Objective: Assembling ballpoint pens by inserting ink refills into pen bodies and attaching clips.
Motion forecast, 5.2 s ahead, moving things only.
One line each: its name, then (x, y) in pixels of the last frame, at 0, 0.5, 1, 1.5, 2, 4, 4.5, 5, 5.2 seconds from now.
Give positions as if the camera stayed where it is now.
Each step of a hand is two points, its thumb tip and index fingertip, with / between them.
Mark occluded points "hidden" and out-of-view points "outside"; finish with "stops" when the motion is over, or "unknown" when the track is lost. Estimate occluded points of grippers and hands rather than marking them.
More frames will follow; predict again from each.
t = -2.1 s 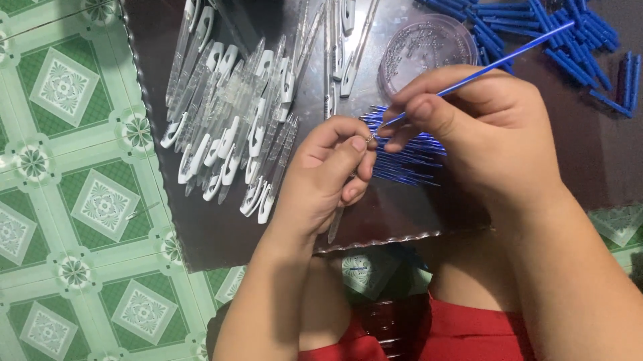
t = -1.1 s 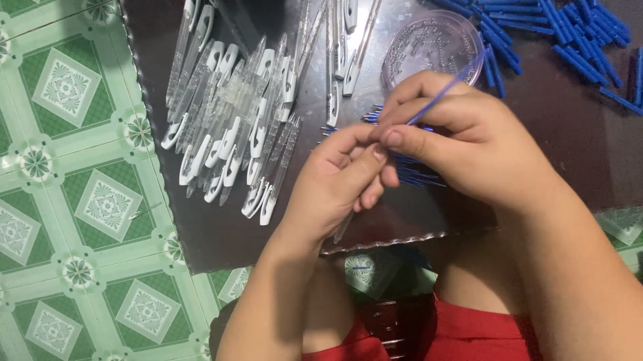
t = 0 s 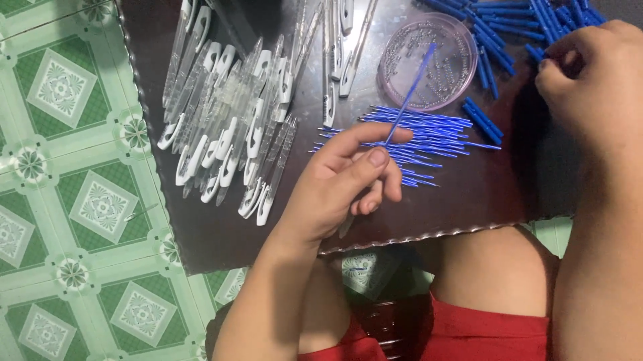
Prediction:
clear pen body with white clip: (358, 203) (364, 200) (378, 201) (377, 199) (392, 187) hidden hidden hidden hidden
blue plastic plunger tube: hidden (529, 79) (468, 101) (422, 141) hidden hidden hidden hidden hidden
left hand: (384, 154)/(404, 135) (385, 150)/(404, 157) (395, 162)/(426, 151) (397, 156)/(412, 146) (408, 163)/(420, 157) (425, 205)/(444, 199) (423, 193)/(444, 185) (412, 162)/(424, 172) (410, 163)/(419, 176)
right hand: (547, 67)/(551, 61) (535, 69)/(544, 41) (459, 124)/(449, 95) (434, 139)/(422, 111) (430, 145)/(435, 138) unknown

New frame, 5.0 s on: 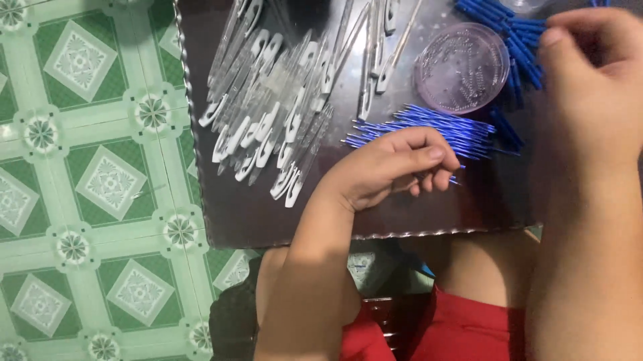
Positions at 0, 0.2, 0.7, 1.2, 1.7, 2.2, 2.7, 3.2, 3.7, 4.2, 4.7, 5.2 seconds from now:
clear pen body with white clip: (368, 66) (368, 66) (368, 66) (368, 66) (368, 66) (368, 66) (368, 66) (368, 66) (371, 132) (447, 194) (403, 156) (386, 175)
left hand: (442, 159)/(453, 170) (441, 160)/(448, 173) (449, 167)/(448, 183) (448, 172)/(448, 187) (430, 162)/(428, 168) (376, 118)/(374, 96) (378, 124)/(379, 101) (381, 121)/(381, 101) (398, 132)/(382, 117) (479, 199)/(484, 161) (430, 126)/(438, 113) (400, 119)/(418, 112)
right hand: (550, 37)/(556, 26) (507, 68)/(511, 56) (516, 63)/(518, 45) (577, 49)/(567, 35) (523, 67)/(527, 49) (516, 64)/(520, 42) (508, 68)/(513, 49) (456, 106)/(450, 90) (456, 83)/(456, 96) (458, 85)/(460, 96) (454, 84)/(448, 81) (473, 82)/(454, 53)

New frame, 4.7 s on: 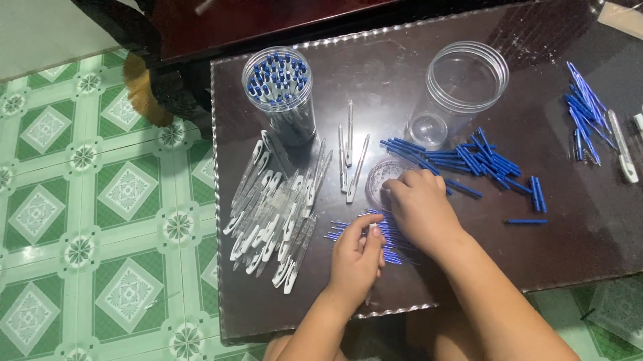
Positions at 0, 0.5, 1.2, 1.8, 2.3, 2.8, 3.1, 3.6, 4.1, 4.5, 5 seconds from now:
clear pen body with white clip: (371, 251) (361, 267) (344, 264) (356, 273) (355, 273) (352, 259) (352, 259) (362, 261) (367, 270) stops
thin blue ink refill: hidden hidden hidden hidden hidden hidden hidden hidden (403, 191) (397, 193) (357, 199)
left hand: (378, 229)/(385, 219) (359, 225)/(370, 220) (341, 221)/(354, 219) (363, 225)/(375, 227) (364, 229)/(373, 232) (339, 223)/(350, 223) (337, 221)/(348, 219) (348, 227)/(355, 224) (359, 238)/(365, 231) (361, 238)/(363, 234) (366, 237)/(374, 219)
right hand: (396, 198)/(393, 196) (406, 197)/(390, 181) (398, 191)/(394, 181) (378, 222)/(366, 210) (383, 228)/(367, 208) (385, 226)/(383, 223) (384, 223)/(379, 216) (391, 198)/(386, 198) (376, 211)/(383, 195) (372, 221)/(374, 197) (376, 230)/(365, 194)

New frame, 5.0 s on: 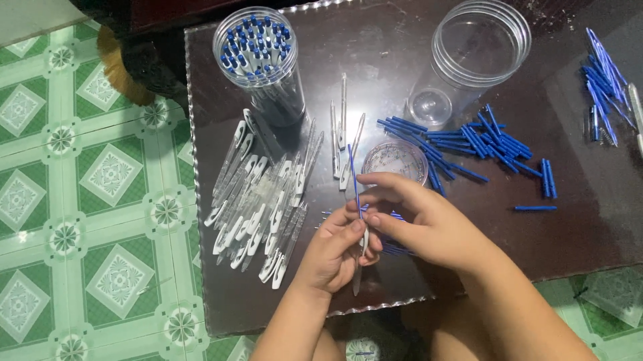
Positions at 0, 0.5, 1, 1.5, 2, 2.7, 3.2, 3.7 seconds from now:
clear pen body with white clip: (361, 258) (364, 263) (363, 262) (371, 270) (367, 264) (374, 262) (379, 261) (371, 259)
thin blue ink refill: (355, 183) (375, 193) (373, 201) (399, 211) (405, 209) (408, 215) (403, 211) hidden
blue plastic plunger tube: hidden hidden (455, 164) (452, 164) (459, 168) (452, 172) (432, 170) (393, 209)
left hand: (364, 223)/(372, 204) (373, 234)/(377, 237) (373, 239)/(386, 224) (388, 242)/(406, 244) (391, 238)/(402, 244) (394, 239)/(405, 245) (390, 235)/(403, 239) (383, 233)/(396, 218)
right hand: (375, 218)/(363, 177) (466, 181)/(467, 171) (446, 187)/(448, 147) (455, 171)/(449, 155) (454, 177)/(456, 144) (452, 184)/(464, 148) (428, 178)/(434, 147) (406, 195)/(397, 182)

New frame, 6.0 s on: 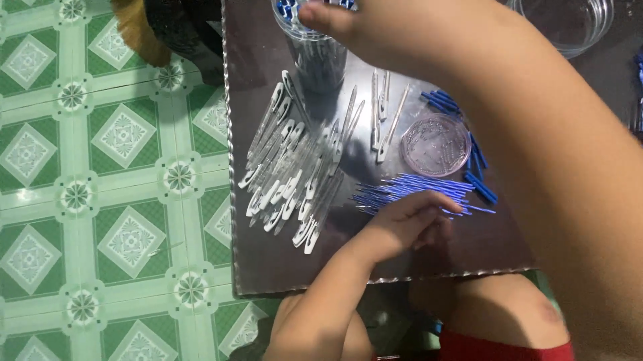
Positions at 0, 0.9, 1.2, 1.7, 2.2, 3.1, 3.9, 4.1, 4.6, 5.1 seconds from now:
clear pen body with white clip: hidden hidden (321, 171) (428, 188) (408, 193) (373, 177) hidden hidden hidden (393, 212)
left hand: (437, 211)/(457, 212) (326, 173)/(313, 162) (325, 169)/(321, 162) (401, 215)/(424, 211) (403, 201)/(401, 205) (382, 191)/(371, 170) (310, 3)/(311, 12) (311, 39)/(309, 47) (339, 27)/(327, 45) (397, 201)/(399, 174)
right hand: (304, 8)/outside (423, 160)/(426, 152) (425, 164)/(427, 160) (427, 161)/(421, 162) (469, 144)/(475, 143) (430, 182)/(424, 151) (398, 217)/(396, 209) (399, 214)/(399, 208) (403, 204)/(402, 197) (464, 157)/(475, 137)

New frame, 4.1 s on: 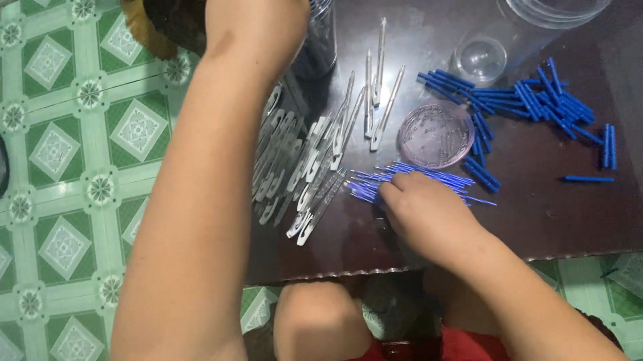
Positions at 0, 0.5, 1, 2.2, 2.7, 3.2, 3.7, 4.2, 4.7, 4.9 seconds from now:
clear pen body with white clip: hidden hidden (379, 207) (387, 229) (384, 230) (380, 224) (382, 215) (389, 219) (391, 225) (397, 227)
thin blue ink refill: hidden hidden (462, 137) (439, 140) (437, 154) hidden hidden hidden hidden hidden
blue plastic plunger tube: hidden hidden hidden hidden hidden hidden hidden (442, 171) (430, 192) hidden
left hand: (282, 23)/(284, 32) (297, 9)/(292, 30) (383, 196)/(387, 166) (403, 199)/(414, 198) (401, 201)/(410, 198) (392, 191)/(401, 177) (392, 190)/(402, 166) (404, 199)/(418, 181) (412, 210)/(426, 190) (415, 215)/(428, 199)
right hand: (392, 207)/(392, 200) (395, 196)/(395, 188) (456, 146)/(468, 124) (416, 163)/(408, 161) (421, 178)/(456, 93) (501, 122)/(496, 109) (494, 142)/(499, 143) (468, 172)/(454, 167) (471, 193)/(437, 184) (440, 196)/(426, 191)

